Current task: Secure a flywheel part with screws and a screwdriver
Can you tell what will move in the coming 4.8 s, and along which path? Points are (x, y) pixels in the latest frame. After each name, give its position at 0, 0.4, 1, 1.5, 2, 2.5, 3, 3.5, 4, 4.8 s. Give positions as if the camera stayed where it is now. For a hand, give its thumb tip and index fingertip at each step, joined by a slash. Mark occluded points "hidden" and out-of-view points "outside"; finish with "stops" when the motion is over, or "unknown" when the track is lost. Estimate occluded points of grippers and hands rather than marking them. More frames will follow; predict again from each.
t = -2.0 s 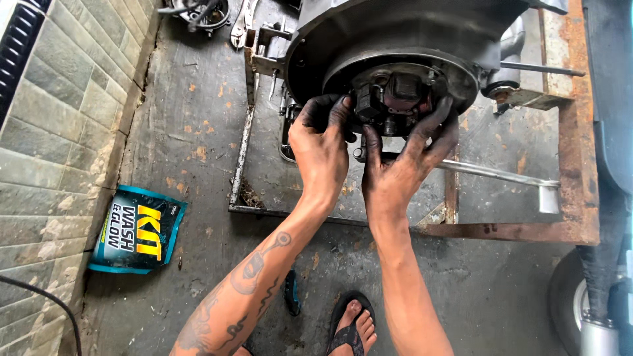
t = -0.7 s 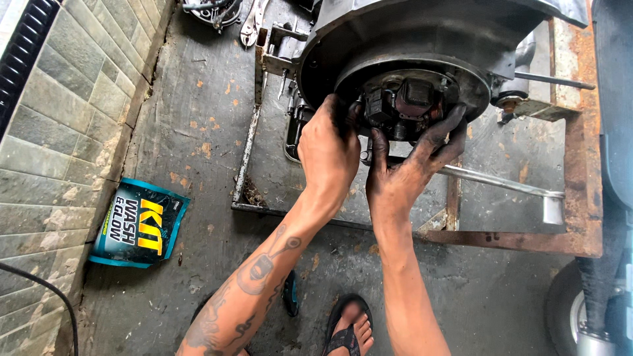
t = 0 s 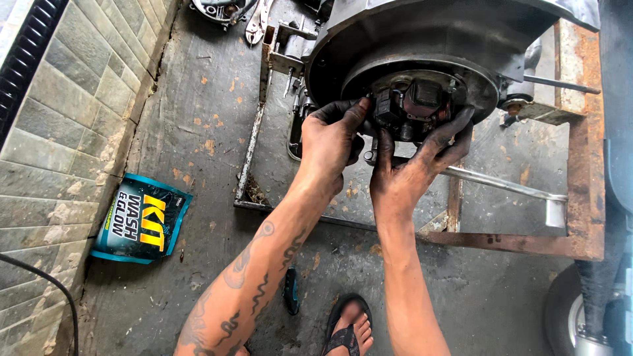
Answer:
left hand: (368, 98)/(367, 113) (366, 104)/(363, 115) (370, 95)/(366, 114) (367, 97)/(368, 110) (362, 126)/(354, 97) (354, 117)/(362, 101) (361, 121)/(358, 99) (359, 114)/(367, 105) (361, 113)/(360, 96) (355, 113)/(363, 103)

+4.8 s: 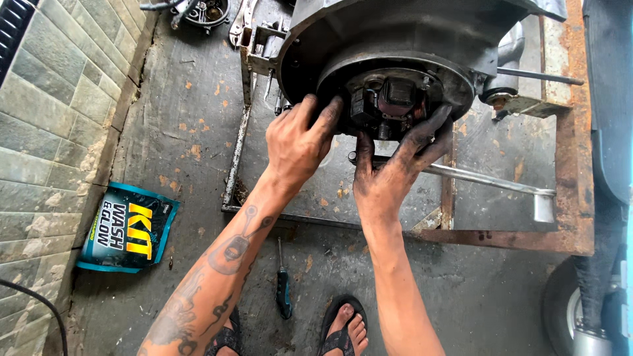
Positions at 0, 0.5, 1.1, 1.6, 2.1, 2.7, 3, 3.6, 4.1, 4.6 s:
teal and black screwdriver: (282, 278) (282, 278) (282, 278) (282, 278) (282, 278) (282, 278) (282, 278) (282, 278) (282, 278) (295, 238)
left hand: (331, 113)/(338, 103) (337, 116)/(344, 101) (339, 120)/(343, 110) (332, 120)/(338, 106) (326, 137)/(327, 116) (341, 156)/(343, 137) (344, 162)/(347, 146) (323, 212)/(319, 198) (325, 217)/(301, 194) (280, 171)/(272, 168)
right hand: (362, 128)/(440, 107) (363, 129)/(443, 108) (364, 132)/(442, 110) (368, 134)/(443, 111) (363, 140)/(445, 114) (381, 143)/(441, 117) (386, 145)/(446, 120) (360, 210)/(390, 163) (315, 277)/(319, 277) (279, 260)/(298, 263)

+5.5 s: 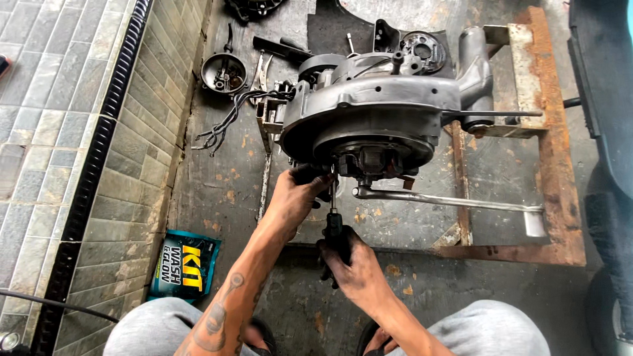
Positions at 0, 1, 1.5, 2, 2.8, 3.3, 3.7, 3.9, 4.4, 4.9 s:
teal and black screwdriver: (334, 222) (333, 216) (338, 217) (337, 217) (332, 217) (333, 214) (335, 215) (335, 212) stops
left hand: (332, 176)/(331, 177) (331, 171)/(332, 172) (330, 172)/(335, 183) (335, 173)/(334, 185) (341, 188)/(339, 192) (342, 180)/(336, 186) (340, 181)/(340, 184) (341, 178)/(342, 180) (342, 176)/(344, 169) (343, 175)/(345, 176)
right hand: (323, 247)/(327, 250) (318, 239)/(323, 245) (340, 225)/(331, 230) (346, 222)/(327, 236) (328, 230)/(329, 249) (336, 230)/(331, 237) (345, 213)/(324, 217) (332, 222)/(326, 231) (341, 224)/(326, 228) (347, 206)/(325, 217)

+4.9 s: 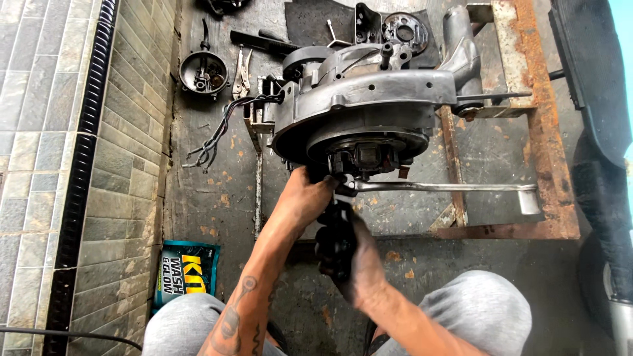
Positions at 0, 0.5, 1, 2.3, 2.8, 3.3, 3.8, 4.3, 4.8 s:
teal and black screwdriver: (334, 213) (354, 245) (404, 221) (403, 222) (403, 219) (397, 214) (404, 218) stops
left hand: (340, 178)/(341, 179) (350, 206)/(342, 210) (397, 171)/(397, 174) (398, 164)/(402, 165) (401, 165)/(397, 156) (401, 165)/(398, 153) (398, 172)/(399, 163) (402, 183)/(404, 183) (401, 177)/(405, 174)
right hand: (346, 209)/(324, 222) (350, 266)/(354, 276) (405, 241)/(395, 242) (426, 223)/(396, 227) (413, 230)/(387, 234) (400, 237)/(391, 228) (425, 222)/(398, 226) (422, 232)/(385, 232) (434, 223)/(387, 234)

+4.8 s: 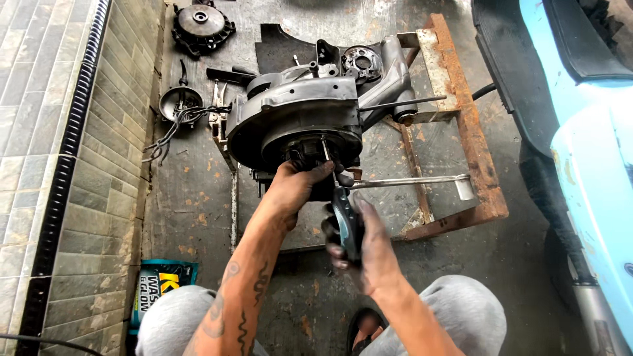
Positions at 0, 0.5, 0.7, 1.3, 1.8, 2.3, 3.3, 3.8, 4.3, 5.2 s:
teal and black screwdriver: (339, 198) (340, 199) (338, 199) (341, 197) (340, 205) (395, 235) (332, 291) stops
left hand: (334, 165)/(339, 163) (334, 165)/(336, 162) (335, 164)/(334, 159) (340, 158)/(347, 160) (336, 160)/(340, 165) (212, 211)/(230, 218) (311, 304)/(307, 298) (322, 280)/(319, 277) (338, 211)/(338, 214) (326, 175)/(326, 187)
right hand: (358, 197)/(324, 212) (347, 207)/(326, 222) (335, 221)/(337, 211) (353, 203)/(335, 200) (349, 209)/(336, 216) (403, 256)/(398, 251) (338, 278)/(340, 263) (332, 282)/(332, 269) (341, 216)/(348, 210) (350, 171)/(349, 166)

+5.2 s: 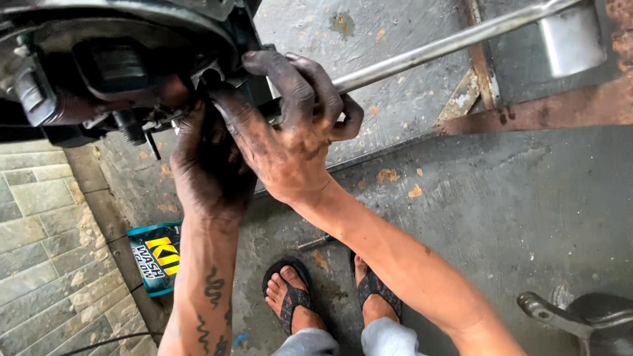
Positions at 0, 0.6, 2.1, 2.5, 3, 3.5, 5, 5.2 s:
left hand: (202, 104)/(210, 130) (201, 124)/(204, 84) (206, 129)/(192, 80) (201, 133)/(197, 87) (187, 108)/(201, 79) (191, 107)/(207, 77) (254, 206)/(260, 195) (236, 185)/(258, 164)
right hand: (225, 89)/(208, 78) (207, 89)/(211, 60) (207, 83)/(211, 56) (202, 87)/(211, 58) (204, 99)/(225, 70) (209, 89)/(219, 52) (264, 234)/(275, 163) (258, 190)/(264, 141)

